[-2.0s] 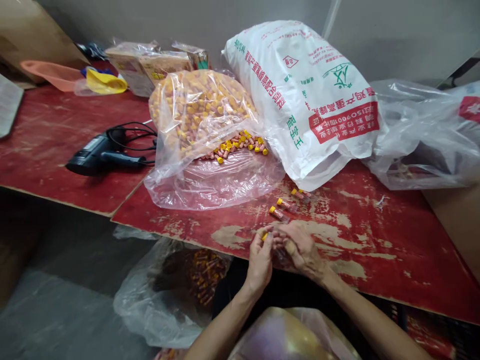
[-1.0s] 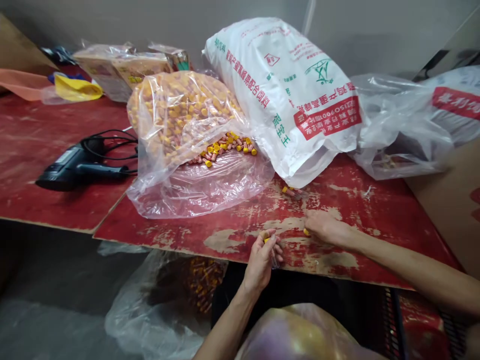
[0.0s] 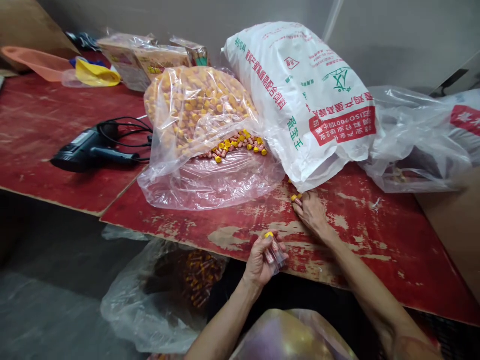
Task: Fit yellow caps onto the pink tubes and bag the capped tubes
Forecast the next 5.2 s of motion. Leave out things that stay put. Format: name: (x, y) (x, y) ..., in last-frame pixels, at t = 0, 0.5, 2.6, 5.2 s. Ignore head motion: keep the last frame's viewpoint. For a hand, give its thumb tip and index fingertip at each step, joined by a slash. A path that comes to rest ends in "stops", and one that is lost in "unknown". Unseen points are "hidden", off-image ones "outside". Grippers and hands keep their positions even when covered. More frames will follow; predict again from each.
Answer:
pink tube with yellow cap: (298, 201) (307, 232) hidden hidden
left hand: (274, 237)/(275, 232) (279, 238)/(278, 232) (153, 302)/(156, 301) (237, 194)/(236, 183)
right hand: (295, 203)/(302, 198) (313, 229)/(304, 229) (170, 315)/(167, 318) unknown

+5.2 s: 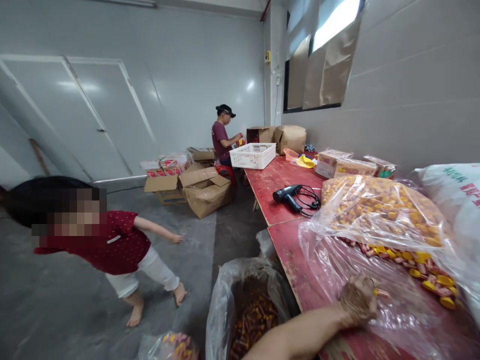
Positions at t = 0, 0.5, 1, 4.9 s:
pink tube with yellow cap: (380, 293) outside outside hidden

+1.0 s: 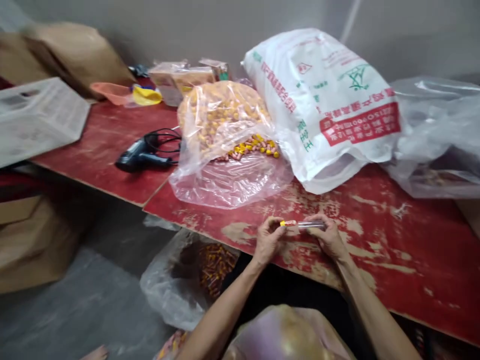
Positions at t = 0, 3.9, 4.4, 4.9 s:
left hand: (287, 226)/(282, 221) (195, 235)/(195, 229) (242, 150)/(244, 149) (242, 173)/(243, 172)
right hand: (308, 227)/(308, 222) (328, 175)/(336, 171) (323, 177)/(325, 177) (293, 190)/(290, 178)

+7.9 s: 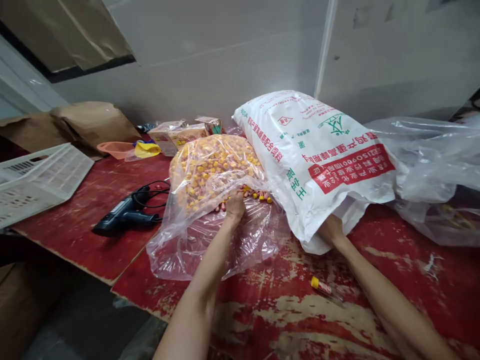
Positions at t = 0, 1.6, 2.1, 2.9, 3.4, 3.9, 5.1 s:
pink tube with yellow cap: hidden (309, 310) (299, 304) stops
pink tube with yellow cap: hidden hidden hidden (278, 303) (300, 317) (315, 353) hidden
left hand: (238, 198)/(242, 197) (237, 230)/(242, 228) (237, 197)/(239, 198) (275, 311)/(273, 299) (291, 325)/(283, 308) (304, 359)/(308, 336) unknown
right hand: (315, 218)/(315, 216) (309, 311)/(308, 315) (332, 241)/(324, 236) unknown

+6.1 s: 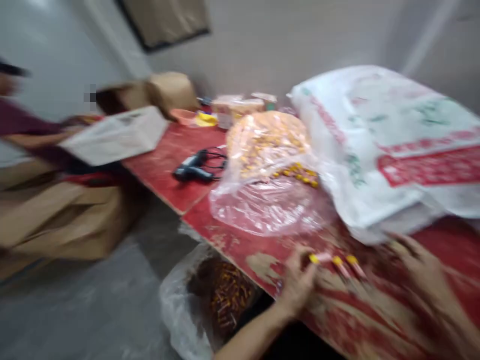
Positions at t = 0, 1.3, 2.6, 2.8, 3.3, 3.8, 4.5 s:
pink tube with yellow cap: (355, 266) (355, 266) (355, 266) (417, 269) (414, 291) (389, 294) (351, 330)
pink tube with yellow cap: (343, 269) (343, 269) (343, 269) (382, 260) (391, 287) (377, 299) (322, 310)
pink tube with yellow cap: (321, 258) (362, 310) (355, 304) (338, 298) (330, 303) (329, 302) (323, 319)
left hand: (323, 265)/(322, 259) (348, 308)/(345, 298) (348, 316)/(358, 293) (348, 305)/(347, 294) (342, 299)/(334, 285) (341, 294)/(331, 287) (327, 294)/(327, 281)

